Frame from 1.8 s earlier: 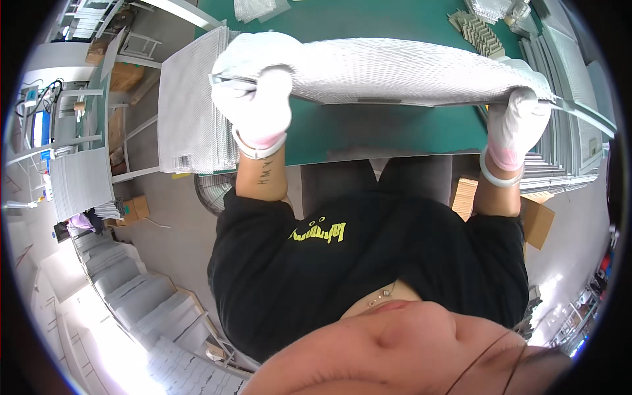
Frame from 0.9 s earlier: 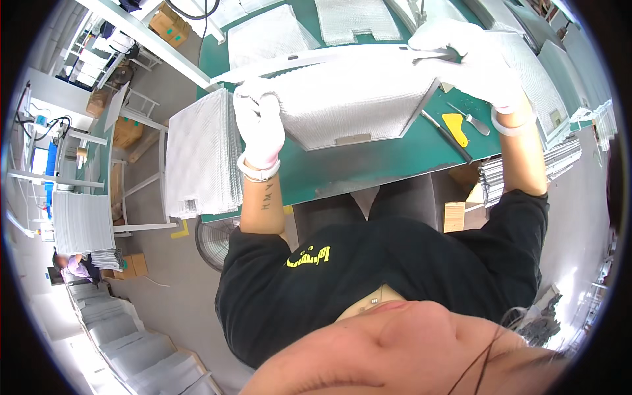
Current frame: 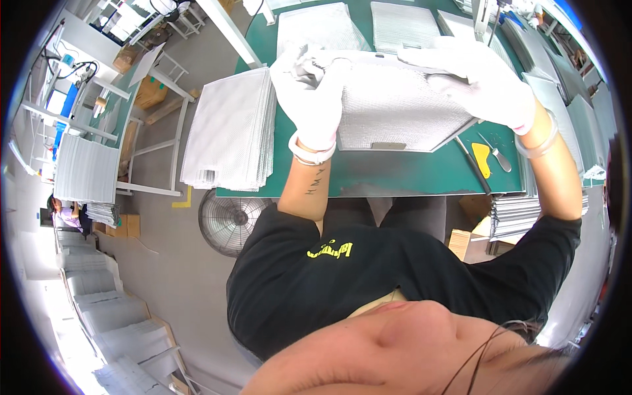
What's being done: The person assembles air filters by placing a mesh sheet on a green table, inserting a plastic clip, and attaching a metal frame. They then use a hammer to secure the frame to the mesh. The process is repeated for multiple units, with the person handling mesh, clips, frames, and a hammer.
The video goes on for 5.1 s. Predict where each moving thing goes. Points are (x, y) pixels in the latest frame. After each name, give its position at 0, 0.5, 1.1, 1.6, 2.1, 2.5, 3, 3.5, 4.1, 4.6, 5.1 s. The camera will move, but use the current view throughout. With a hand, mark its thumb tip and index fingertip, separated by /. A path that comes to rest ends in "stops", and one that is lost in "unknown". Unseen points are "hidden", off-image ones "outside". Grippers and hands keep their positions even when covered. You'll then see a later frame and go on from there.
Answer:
metal-framed mesh filter: (393, 103) (391, 101) (393, 101) (394, 107) (392, 109) (370, 94) (365, 98) stops
black-handled hammer: (470, 159) (470, 159) (470, 159) (470, 159) (470, 159) (459, 145) (475, 167) (446, 152) (556, 149) (518, 150) (532, 135)
left hand: (341, 65)/(300, 45) (324, 60)/(308, 42) (324, 64)/(316, 49) (323, 75)/(322, 58) (319, 70)/(312, 54) (334, 67)/(343, 32) (438, 109)/(453, 102) (436, 100)/(446, 92) (446, 111)/(441, 100) (446, 113)/(437, 100) (447, 113)/(434, 101)
right hand: (440, 79)/(407, 58) (440, 75)/(409, 56) (438, 79)/(407, 58) (438, 87)/(408, 64) (400, 61)/(375, 29) (469, 163)/(472, 148) (470, 177)/(475, 157) (436, 168)/(451, 140) (542, 174)/(554, 133) (519, 172)/(526, 140) (532, 166)/(537, 127)

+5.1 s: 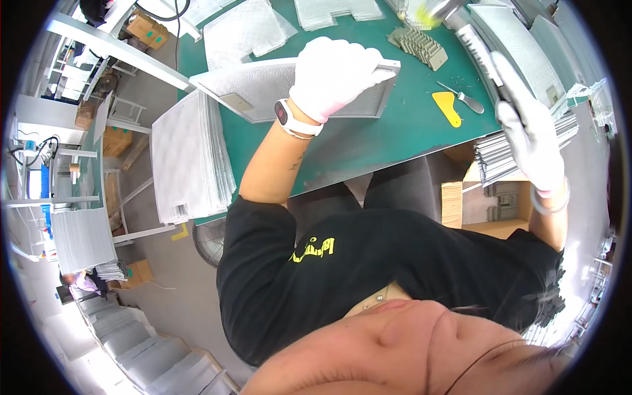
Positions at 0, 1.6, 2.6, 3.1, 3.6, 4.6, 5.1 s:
metal-framed mesh filter: (292, 90) (296, 78) (275, 90) (306, 162) (351, 160) (406, 200) (402, 194)
black-handled hammer: (491, 74) (415, 107) stops
electric screwdriver with screw feeder: hidden hidden (315, 32) (312, 37) (360, 27) (393, 83) (376, 76)
left hand: (387, 74)/(368, 66) (400, 67)/(395, 63) (401, 82)/(393, 73) (317, 233)/(319, 224) (317, 132)/(304, 132) (388, 194)/(391, 173) (388, 190)/(388, 169)

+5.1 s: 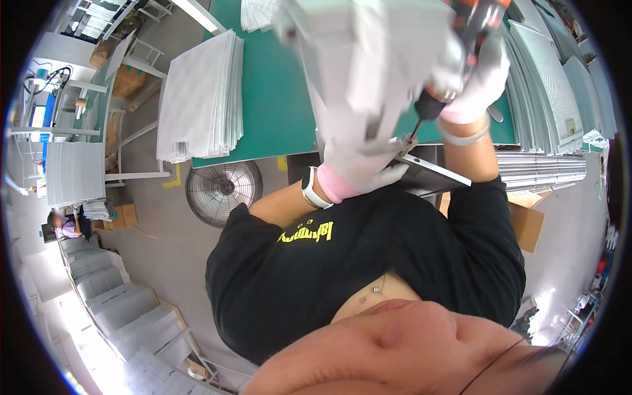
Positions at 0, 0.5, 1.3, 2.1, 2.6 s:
metal-framed mesh filter: (410, 173) (409, 150) (545, 89) (547, 80) (547, 80)
electric screwdriver with screw feeder: (405, 59) (481, 23) outside stops
notched mesh sheet: (194, 98) (194, 98) (191, 92) (338, 90) (337, 89)
left hand: (397, 165)/(402, 144) (409, 131)/(398, 119) (208, 124)/(177, 127) (367, 149)/(352, 126) (277, 16)/(256, 16)
right hand: outside (494, 44)/outside (572, 142)/(577, 146) (392, 111)/(384, 90) (383, 97)/(366, 82)

